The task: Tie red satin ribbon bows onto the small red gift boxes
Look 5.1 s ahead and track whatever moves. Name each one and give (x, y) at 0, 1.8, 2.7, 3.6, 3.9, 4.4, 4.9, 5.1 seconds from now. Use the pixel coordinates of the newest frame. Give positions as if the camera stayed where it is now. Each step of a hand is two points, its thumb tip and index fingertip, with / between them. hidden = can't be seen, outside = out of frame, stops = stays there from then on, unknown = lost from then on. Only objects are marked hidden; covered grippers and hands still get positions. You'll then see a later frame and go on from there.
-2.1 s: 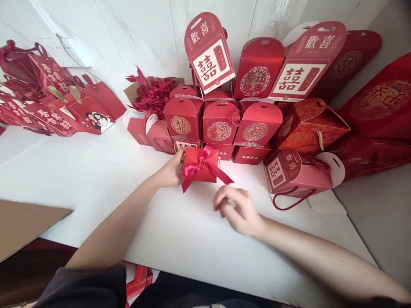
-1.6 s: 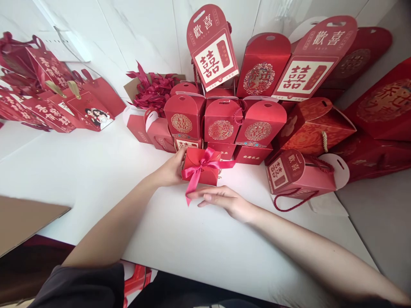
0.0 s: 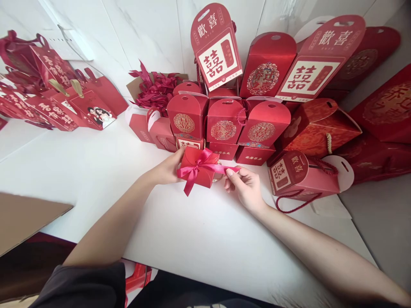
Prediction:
small red gift box with tied satin bow: (198, 168) (63, 138) (62, 128) stops
small red gift box with arched flaps and white label: (139, 125) (139, 125) (139, 125) (141, 165) (203, 187) (210, 190) (214, 195) (214, 197)
left hand: (195, 180)/(201, 150) (89, 140)/(59, 138) (94, 116)/(80, 110) (123, 155)/(116, 154) (183, 176)/(188, 158) (199, 182)/(204, 168) (190, 195)/(187, 203) (184, 195)/(181, 205)
right hand: (231, 170)/(227, 181) (225, 166)/(223, 172) (223, 165)/(221, 172) (222, 167)/(220, 173) (238, 160)/(231, 162) (227, 210)/(220, 211) (238, 218)/(239, 223) (253, 217)/(248, 222)

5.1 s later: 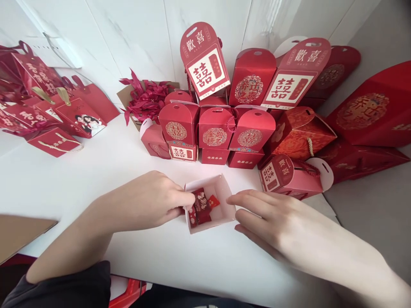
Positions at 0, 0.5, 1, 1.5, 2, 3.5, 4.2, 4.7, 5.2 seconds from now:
small red gift box with arched flaps and white label: (208, 204) (216, 194) (216, 182) (216, 175) (214, 173) (206, 179) (206, 180) (211, 184) (211, 184)
long red satin ribbon: hidden hidden hidden hidden hidden hidden hidden (199, 160) (221, 163)
left hand: (178, 204)/(176, 215) (194, 193)/(213, 177) (205, 187)/(218, 161) (205, 187)/(218, 173) (206, 181)/(205, 185) (137, 111)/(133, 107) unknown
right hand: (246, 223)/(241, 227) (227, 212)/(216, 204) (217, 203)/(213, 182) (218, 189)/(219, 174) (221, 180)/(229, 155) (211, 199)/(205, 171) (209, 197)/(205, 171) (214, 154)/(198, 143) (226, 152)/(226, 153)

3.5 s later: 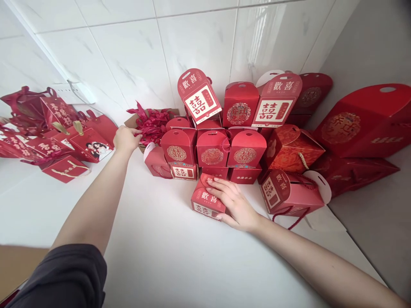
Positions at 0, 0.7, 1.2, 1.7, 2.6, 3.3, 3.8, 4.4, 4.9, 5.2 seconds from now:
long red satin ribbon: hidden hidden (197, 185) (218, 186) (240, 190) (241, 176) (228, 194) (228, 207) (231, 211) (235, 210)
right hand: (214, 219)/(207, 190) (213, 217)/(207, 190) (210, 178)/(196, 168) (221, 176)/(222, 176) (283, 129)/(287, 137) (292, 136)/(294, 144) (241, 172)/(228, 194) (231, 201)/(251, 210) (231, 206)/(256, 207) (233, 201)/(254, 210)

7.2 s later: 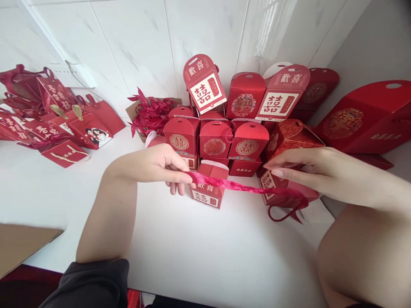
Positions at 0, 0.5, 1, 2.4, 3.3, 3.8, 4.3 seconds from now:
long red satin ribbon: (241, 187) (227, 207) (255, 205) (237, 212) (233, 211) stops
left hand: (191, 185)/(192, 191) (228, 173)/(220, 179) (205, 185)/(216, 162) (229, 172)/(219, 178) (208, 172)/(217, 174) (214, 175)/(218, 177) (214, 175)/(218, 176)
right hand: (275, 175)/(270, 174) (227, 167)/(221, 164) (244, 153)/(249, 165) (236, 170)/(242, 179) (237, 166)/(245, 176) (241, 167)/(252, 174) (241, 168)/(249, 177)

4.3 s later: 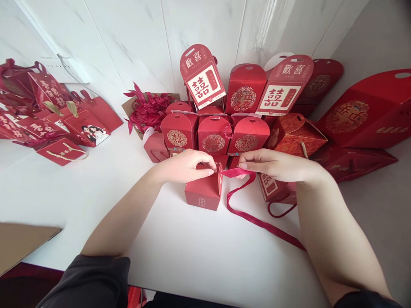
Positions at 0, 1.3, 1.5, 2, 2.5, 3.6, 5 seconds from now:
long red satin ribbon: (231, 208) (231, 208) (231, 208) (232, 204) (248, 190) (225, 201) (228, 201)
left hand: (213, 172)/(216, 173) (213, 172)/(217, 173) (214, 172)/(218, 172) (213, 164)/(213, 170) (193, 155)/(194, 161) (194, 176)/(204, 156) (181, 148)/(177, 156)
right hand: (240, 165)/(249, 173) (240, 163)/(249, 172) (238, 163)/(248, 172) (234, 169)/(235, 174) (240, 172)/(239, 173) (209, 170)/(205, 173) (233, 156)/(237, 164)

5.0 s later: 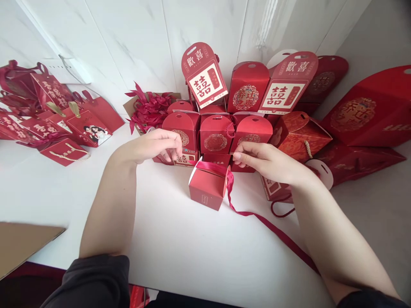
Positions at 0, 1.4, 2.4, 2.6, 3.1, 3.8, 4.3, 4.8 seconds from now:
small red gift box with arched flaps and white label: (208, 185) (208, 185) (208, 185) (208, 185) (208, 185) (209, 179) (208, 171) (208, 171)
long red satin ribbon: (231, 201) (176, 157) (221, 120) (224, 139) (221, 141) (210, 117) (212, 127) (216, 130)
left hand: (183, 148)/(179, 155) (69, 88)/(93, 97) (232, 78)/(231, 76) (236, 102)/(228, 105) (230, 111)/(224, 104) (219, 81)/(214, 85) (223, 99)/(220, 100) (225, 113)/(226, 104)
right hand: (236, 155)/(239, 164) (248, 155)/(249, 155) (233, 96)/(235, 99) (239, 100)/(236, 106) (243, 96)/(236, 101) (225, 147)/(218, 151) (225, 103)/(228, 108) (230, 107)/(232, 110)

